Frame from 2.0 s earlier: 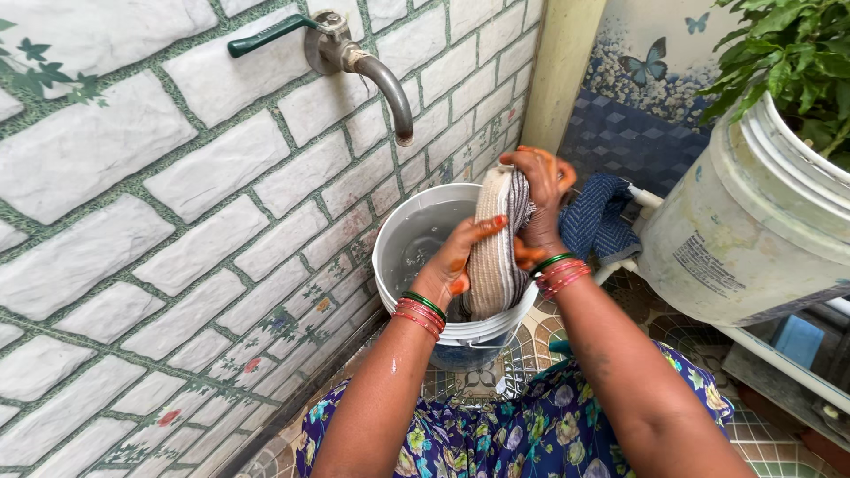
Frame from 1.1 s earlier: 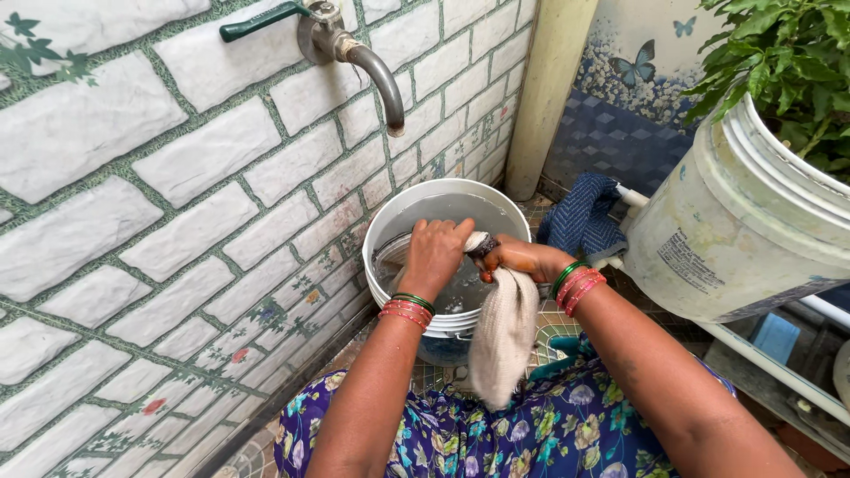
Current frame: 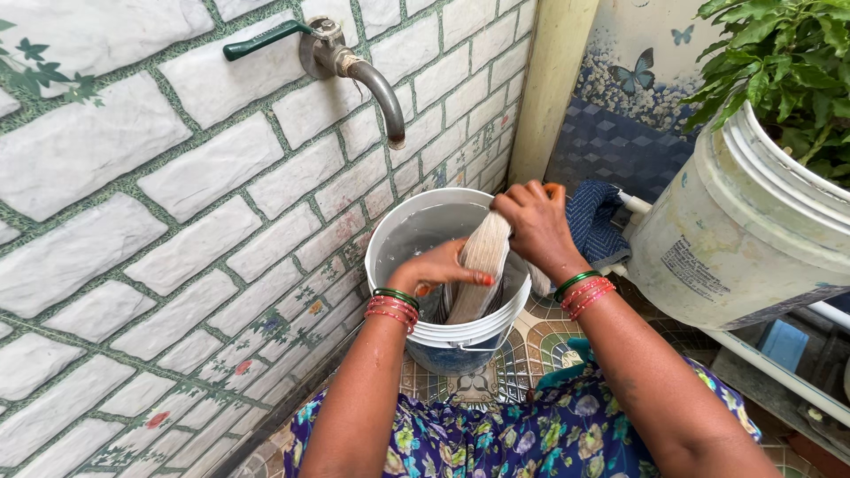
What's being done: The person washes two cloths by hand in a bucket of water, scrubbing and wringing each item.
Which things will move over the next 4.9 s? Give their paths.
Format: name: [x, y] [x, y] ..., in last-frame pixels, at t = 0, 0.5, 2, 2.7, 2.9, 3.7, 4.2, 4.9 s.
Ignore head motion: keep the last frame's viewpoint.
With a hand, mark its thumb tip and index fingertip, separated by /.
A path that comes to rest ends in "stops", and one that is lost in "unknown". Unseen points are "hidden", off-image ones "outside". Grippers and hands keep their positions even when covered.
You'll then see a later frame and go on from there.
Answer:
beige and grey striped cloth: [483, 252] [477, 235] [450, 274] [450, 247] [465, 258] [482, 231] [461, 236] [445, 252]
left hand: [492, 285]/[490, 246] [476, 258]/[464, 239] [471, 276]/[465, 267] [440, 257]/[439, 238] [443, 253]/[446, 250] [489, 268]/[467, 236] [457, 257]/[452, 238] [452, 268]/[441, 249]
right hand: [510, 218]/[495, 208] [505, 227]/[496, 209] [464, 242]/[453, 230] [461, 261]/[456, 243] [467, 279]/[466, 275] [505, 221]/[494, 205] [479, 232]/[473, 200] [447, 241]/[440, 231]

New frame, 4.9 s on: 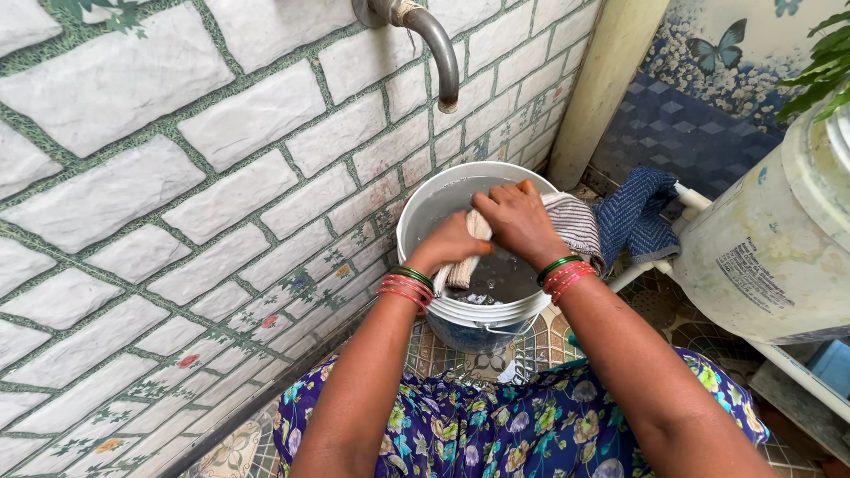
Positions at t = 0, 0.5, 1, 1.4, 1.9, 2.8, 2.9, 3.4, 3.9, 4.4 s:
beige and grey striped cloth: [485, 228] [534, 228] [515, 222] [519, 217] [501, 211] [574, 235] [575, 234] [542, 215] [516, 178] [605, 170]
left hand: [490, 246]/[481, 225] [476, 237]/[477, 232] [501, 257]/[485, 203] [479, 230]/[479, 217] [520, 232]/[515, 231] [480, 238]/[479, 232] [481, 236]/[481, 230] [492, 188]/[488, 154] [444, 148]/[423, 126] [521, 229]/[519, 219]
right hand: [489, 217]/[483, 206] [497, 243]/[495, 233] [536, 239]/[523, 217] [498, 215]/[475, 175] [503, 207]/[497, 177] [501, 241]/[503, 240] [501, 241]/[503, 240] [520, 225]/[514, 137] [539, 212]/[529, 187] [701, 143]/[724, 20]

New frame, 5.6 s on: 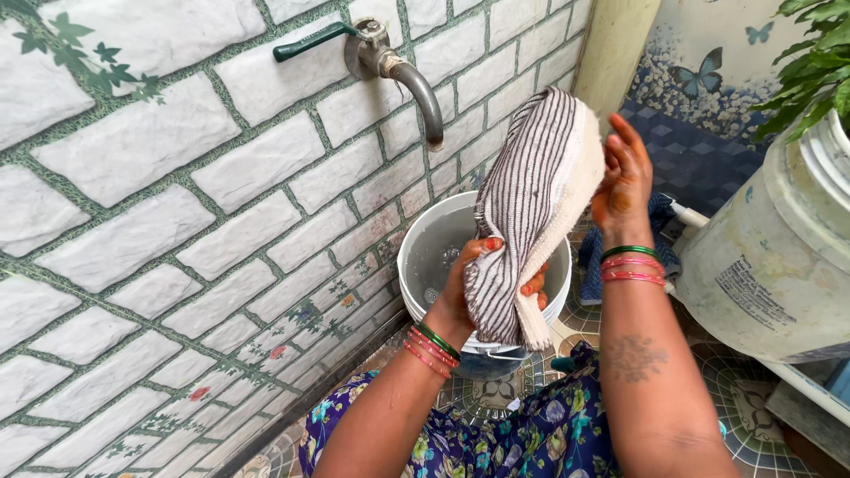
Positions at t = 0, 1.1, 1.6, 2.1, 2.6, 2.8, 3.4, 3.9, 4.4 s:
beige and grey striped cloth: [534, 206] [526, 227] [627, 205] [697, 217] [522, 167] [465, 176] [503, 240] [490, 261] [571, 215]
left hand: [515, 248]/[536, 255] [541, 262]/[495, 242] [547, 264]/[596, 252] [559, 286]/[639, 287] [447, 185]/[406, 158] [450, 174]/[401, 146] [524, 278]/[531, 266] [532, 304]/[536, 300] [538, 240]/[513, 216]
right hand: [603, 138]/[600, 115] [522, 162]/[545, 139] [753, 165]/[665, 133] outside/[843, 160] [637, 115]/[615, 87] [531, 128]/[522, 127] [488, 212]/[477, 223] [466, 229]/[470, 233] [641, 109]/[621, 122]

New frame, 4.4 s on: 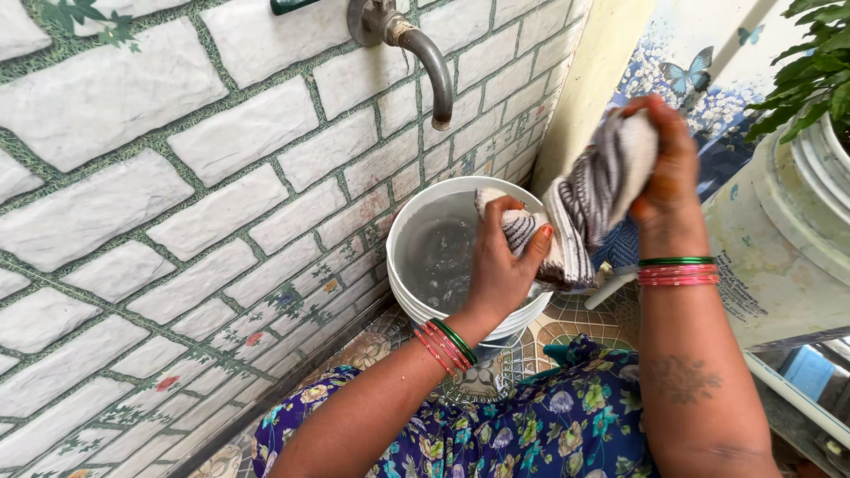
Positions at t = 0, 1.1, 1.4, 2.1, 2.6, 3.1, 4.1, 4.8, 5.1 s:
beige and grey striped cloth: [578, 206] [537, 217] [519, 205] [583, 178] [579, 180] [665, 193] [612, 235] stops
left hand: [544, 230]/[518, 204] [536, 188]/[506, 143] [520, 172]/[488, 137] [469, 132]/[508, 115] [465, 130]/[509, 117] [467, 140]/[486, 132] [454, 161]/[463, 164] [407, 246]/[389, 246] [403, 265]/[393, 251]
right hand: [656, 98]/[633, 111] [551, 196]/[574, 90] [510, 266]/[533, 128] [592, 202]/[582, 145] [583, 204]/[578, 148] [662, 192]/[703, 154] [476, 269]/[467, 243] [436, 311]/[447, 306] [449, 317]/[452, 314]

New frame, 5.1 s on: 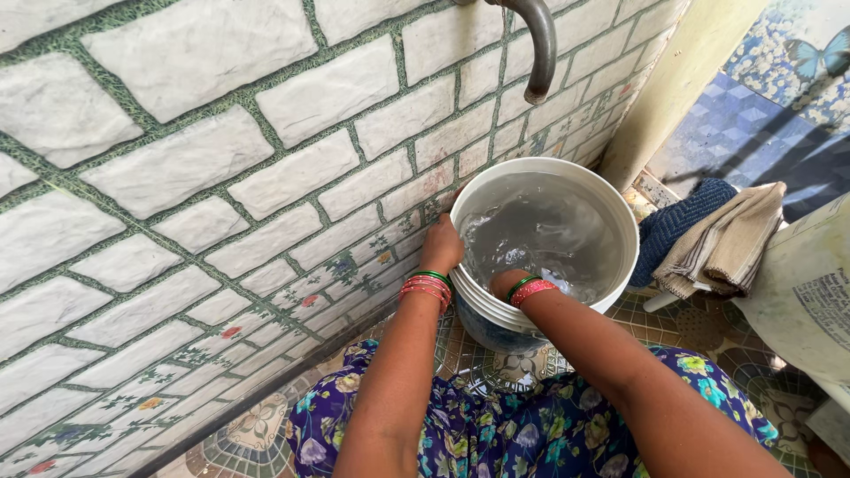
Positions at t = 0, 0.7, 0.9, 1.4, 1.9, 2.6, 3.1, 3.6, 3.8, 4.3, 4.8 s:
dark oval mat with brown centre: hidden hidden hidden hidden hidden hidden [532, 269] [560, 253] [569, 244] [506, 235] [507, 249]
left hand: [456, 238]/[446, 223] [452, 286]/[434, 276] [454, 247]/[436, 238] [446, 216]/[428, 206] [446, 220]/[430, 209] [446, 227]/[432, 211] [461, 238]/[450, 216] [510, 258]/[518, 221] [514, 245]/[518, 221] [478, 210]/[460, 206] [491, 261]/[476, 240]
right hand: [493, 298]/[496, 295] [511, 317]/[505, 310] [514, 323]/[510, 317] [516, 328]/[514, 322] [515, 322]/[520, 320] [527, 324]/[528, 320] [515, 241]/[514, 245] [590, 183]/[587, 191] [592, 181]/[586, 185] [541, 258]/[574, 271] [532, 218]/[532, 235]

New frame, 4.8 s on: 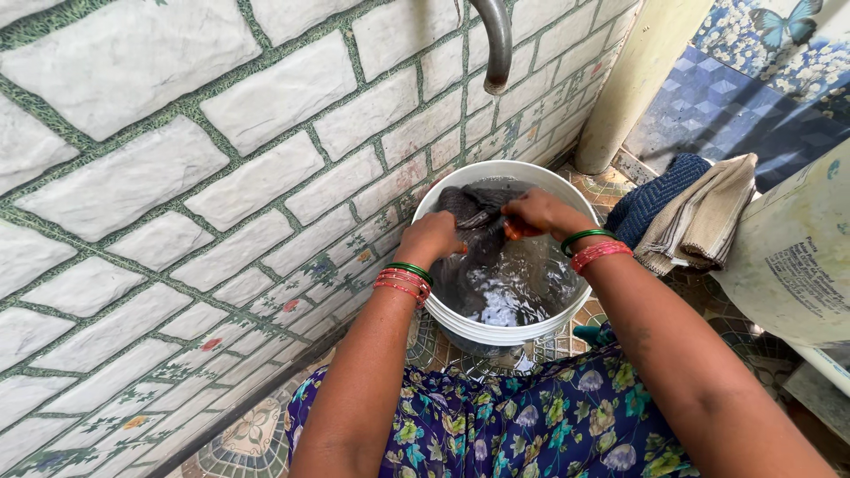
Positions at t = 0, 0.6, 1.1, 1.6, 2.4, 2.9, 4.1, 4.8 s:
dark oval mat with brown centre: [481, 239] [484, 215] [473, 222] [487, 218] [499, 205] [506, 241] stops
left hand: [464, 253]/[449, 233] [458, 191]/[453, 196] [479, 224]/[484, 215] [466, 220]/[461, 202] [415, 151]/[417, 151] [438, 203]/[430, 193] [461, 290]/[448, 270] [458, 235]/[446, 214]
right hand: [504, 206]/[505, 223] [542, 118]/[518, 131] [490, 237]/[460, 176] [499, 158]/[516, 147] [614, 89]/[628, 115] [557, 178]/[578, 150] [461, 283]/[454, 252] [453, 278]/[452, 245]

